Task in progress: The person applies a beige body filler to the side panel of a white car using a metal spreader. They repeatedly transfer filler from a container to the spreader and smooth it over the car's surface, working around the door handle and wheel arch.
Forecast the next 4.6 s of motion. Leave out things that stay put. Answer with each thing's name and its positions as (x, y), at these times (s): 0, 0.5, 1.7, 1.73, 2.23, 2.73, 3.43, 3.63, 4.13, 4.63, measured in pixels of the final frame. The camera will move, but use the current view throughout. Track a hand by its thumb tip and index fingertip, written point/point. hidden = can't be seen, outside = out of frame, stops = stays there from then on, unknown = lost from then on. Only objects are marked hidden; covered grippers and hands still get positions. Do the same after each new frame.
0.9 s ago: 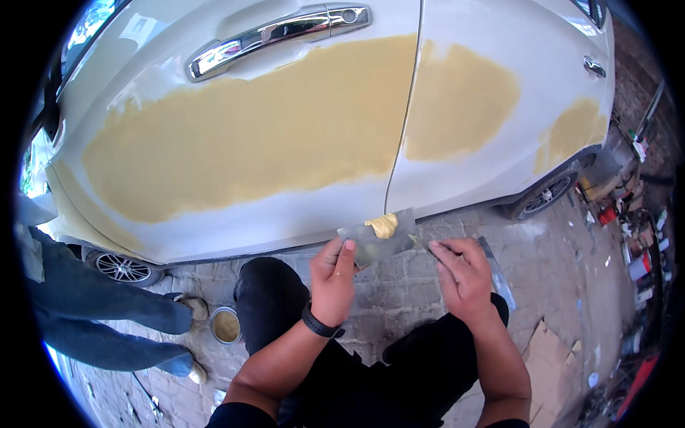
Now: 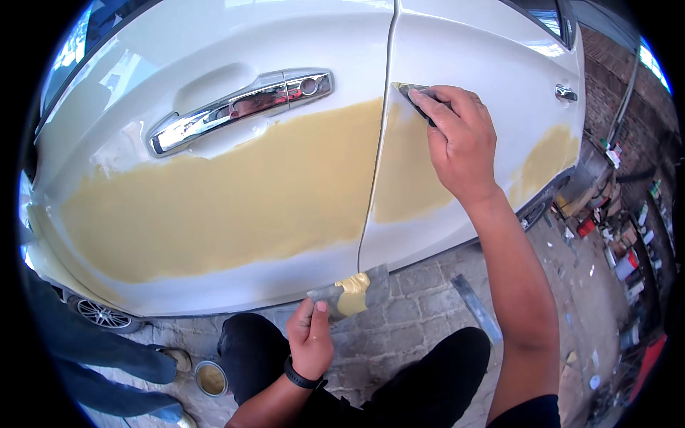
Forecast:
wide metal putty blade with a blob of beige filler: (350, 295) (342, 295) (339, 298) (338, 297) (336, 301) (331, 294) (336, 280) (345, 289) stops
metal spreader with a dark grip: (421, 100) (422, 135) (418, 151) (417, 154) (406, 197) (386, 244) (424, 194) (422, 103) (417, 103) (417, 154)
left hand: (321, 303)/(332, 293) (312, 305)/(324, 295) (308, 306)/(322, 301) (307, 307)/(322, 302) (304, 312)/(317, 302) (304, 307)/(314, 297) (309, 295)/(320, 285) (320, 302)/(330, 290) (316, 303)/(327, 291) (316, 305)/(327, 296)
right hand: (440, 121)/(416, 96) (427, 160)/(404, 136) (419, 175)/(398, 153) (417, 178)/(397, 157) (392, 213)/(384, 202) (391, 260)/(382, 246) (432, 217)/(416, 200) (442, 124)/(421, 100) (432, 128)/(410, 102) (419, 173)/(401, 153)

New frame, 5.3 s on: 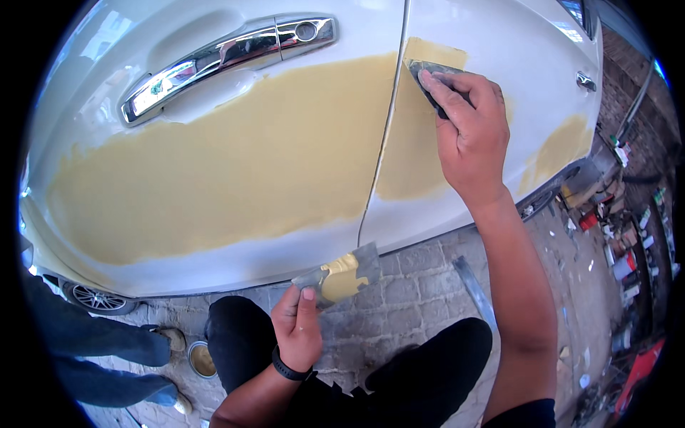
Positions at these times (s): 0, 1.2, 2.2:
metal spreader with a dark grip: (437, 80) (415, 180) (385, 274)
left hand: (308, 291)/(321, 277) (298, 300)/(311, 287) (313, 287)/(325, 277)
right hand: (448, 111)/(425, 77) (393, 192)/(389, 183) (382, 293)/(370, 283)

